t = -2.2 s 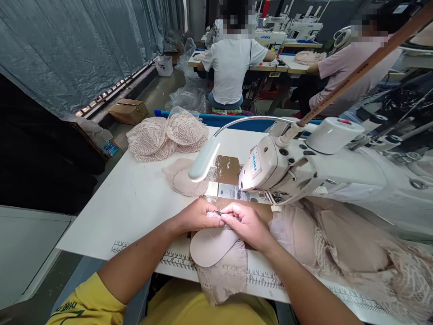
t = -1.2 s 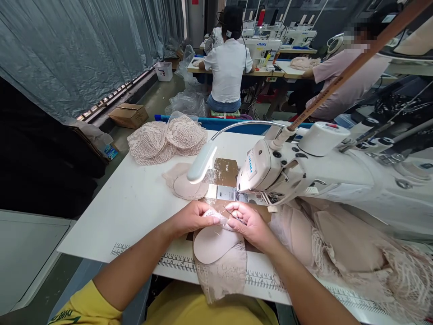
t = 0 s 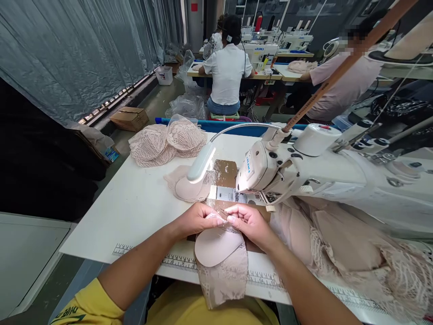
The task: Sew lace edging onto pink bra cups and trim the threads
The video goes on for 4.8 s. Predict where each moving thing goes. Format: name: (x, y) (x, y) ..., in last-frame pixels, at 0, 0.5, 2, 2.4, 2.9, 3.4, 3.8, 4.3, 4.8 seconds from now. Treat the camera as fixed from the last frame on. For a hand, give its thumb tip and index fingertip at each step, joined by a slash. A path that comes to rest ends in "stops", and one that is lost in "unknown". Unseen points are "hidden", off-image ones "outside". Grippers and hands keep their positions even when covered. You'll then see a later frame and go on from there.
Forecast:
pink lace bra cup: (221, 256) (222, 259) (247, 262) stops
pink lace bra cup: (189, 185) (189, 185) (196, 238) (199, 241) (201, 241) (204, 239) (206, 227) (195, 243) (199, 234)
left hand: (225, 222)/(208, 226) (226, 226)/(206, 227) (213, 218)/(217, 205) (221, 219)/(218, 222) (223, 222)/(213, 225) (202, 225)/(197, 222) (209, 210)/(208, 212) (211, 224)/(206, 226) (219, 216)/(215, 218)
right hand: (228, 217)/(225, 215) (220, 223)/(223, 223) (218, 213)/(221, 220) (230, 208)/(222, 204) (223, 218)/(221, 218) (224, 218)/(231, 226) (224, 209)/(225, 207) (216, 222)/(219, 222) (229, 207)/(222, 204)

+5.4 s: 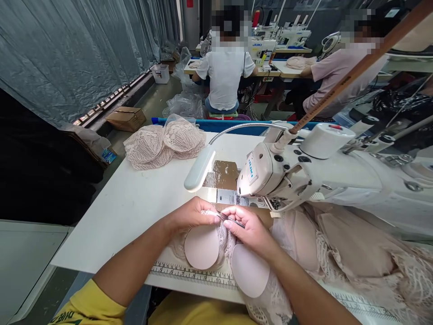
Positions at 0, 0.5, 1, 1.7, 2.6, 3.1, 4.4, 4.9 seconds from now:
pink lace bra cup: (253, 274) (253, 274) (253, 274) (253, 274) (253, 274) (253, 274) (229, 250) (166, 123)
pink lace bra cup: (201, 246) (203, 249) (204, 250) (204, 250) (204, 247) (204, 246) (181, 255) (129, 116)
metal thread snips: (234, 220) (230, 226) (234, 218) (230, 223) (231, 220) (232, 216) (262, 240) (236, 235)
right hand: (225, 222)/(223, 216) (232, 222)/(225, 227) (227, 215)/(227, 218) (224, 226)/(220, 222) (222, 222)/(225, 226) (227, 217)/(223, 216) (247, 236)/(249, 246) (172, 139)/(168, 131)

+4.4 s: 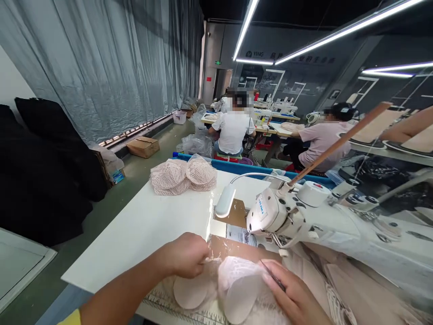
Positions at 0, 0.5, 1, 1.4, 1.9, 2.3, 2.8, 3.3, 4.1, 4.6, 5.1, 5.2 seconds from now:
pink lace bra cup: (240, 289) (193, 160) (199, 169) stops
pink lace bra cup: (193, 287) (169, 153) (167, 173) stops
pink lace bra cup: hidden hidden hidden hidden hidden outside (198, 302) outside outside outside outside outside
pink lace bra cup: hidden hidden hidden hidden hidden hidden (191, 232) (197, 254) (195, 247) (158, 212) stops
metal thread snips: (273, 276) (248, 270) (228, 264) (348, 319) outside outside (296, 319) (210, 293) (277, 272) stops
left hand: (195, 264)/(193, 265) (162, 158)/(166, 156) (184, 192)/(183, 178) (223, 268)/(225, 264) outside/(350, 318) outside (202, 277)/(203, 265) outside/(221, 303) (213, 286)/(217, 266) (235, 253)/(229, 228) outside outside
right hand: (259, 271)/(260, 286) (201, 175)/(197, 168) (240, 266)/(230, 265) (357, 321)/(351, 307) outside outside outside/(283, 315) (216, 311)/(206, 313) outside outside outside outside

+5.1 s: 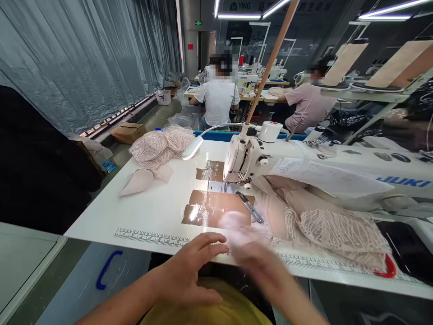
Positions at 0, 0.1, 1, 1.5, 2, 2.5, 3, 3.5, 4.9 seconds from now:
pink lace bra cup: (235, 231) (211, 286) (207, 281) (218, 240) (212, 245) (206, 221) (202, 225) (203, 232) (190, 200)
left hand: (219, 313)/(233, 264) (213, 305)/(228, 262) (209, 278)/(221, 237) (211, 241)/(211, 246) (194, 259)/(181, 256) (211, 239)/(216, 221) (190, 242)/(196, 211) (202, 236)/(201, 233) (185, 189)/(182, 194)
right hand: (229, 293)/(225, 291) (214, 293)/(210, 296) (218, 282)/(220, 280) (228, 226)/(226, 242) (223, 239)/(231, 252) (214, 218)/(223, 234) (211, 229)/(215, 234) (207, 223)/(209, 229) (235, 204)/(233, 207)

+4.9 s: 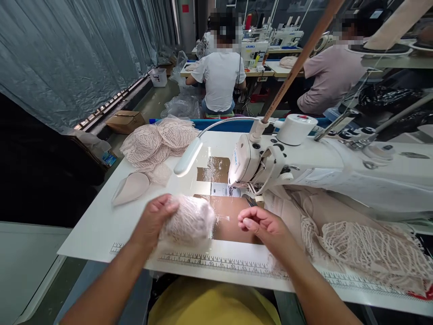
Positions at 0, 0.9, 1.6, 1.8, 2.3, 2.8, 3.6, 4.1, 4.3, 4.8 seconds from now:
pink lace bra cup: (188, 220) (211, 212) (210, 197) (210, 196) (209, 193) (143, 204) stops
pink lace bra cup: (137, 186) (137, 186) (137, 186) (137, 186) (137, 186) (134, 186) (210, 280) (219, 287) (226, 298) (244, 288)
left hand: (182, 205)/(180, 209) (228, 207)/(232, 205) (224, 199)/(232, 194) (224, 197)/(231, 192) (219, 199)/(222, 187) (116, 205)/(122, 199) (202, 244)/(206, 227) (195, 237)/(201, 235) (214, 279)/(212, 251) (193, 227)/(195, 219)
right hand: (243, 221)/(240, 222) (242, 212)/(231, 211) (241, 211)/(228, 200) (241, 211)/(229, 200) (240, 207)/(230, 198) (239, 206)/(231, 199) (213, 242)/(202, 231) (231, 262)/(220, 243) (238, 254)/(228, 241) (254, 247)/(243, 231)

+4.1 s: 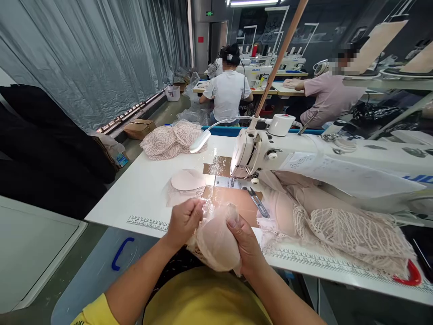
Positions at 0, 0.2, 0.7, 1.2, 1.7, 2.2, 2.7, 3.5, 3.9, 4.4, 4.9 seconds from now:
pink lace bra cup: (218, 238) (223, 241) (238, 242) (216, 218) (206, 229) (214, 249) (208, 239) (219, 226) (213, 231) (208, 240) (216, 231)
left hand: (200, 205)/(205, 206) (214, 231)/(214, 212) (199, 198)/(200, 195) (182, 220)/(181, 189) (192, 229)/(204, 230) (198, 249)/(213, 234) (187, 219)/(196, 219) (187, 208)/(209, 213) (211, 247)/(215, 236) (210, 246)/(212, 230) (217, 224)/(216, 229)
right hand: (228, 217)/(221, 210) (234, 213)/(227, 210) (247, 210)/(240, 205) (232, 291)/(227, 288) (232, 225)/(234, 229) (218, 241)/(224, 241) (235, 220)/(226, 231) (236, 221)/(230, 229) (232, 222)/(236, 233) (213, 235)/(217, 240) (221, 218)/(226, 228)

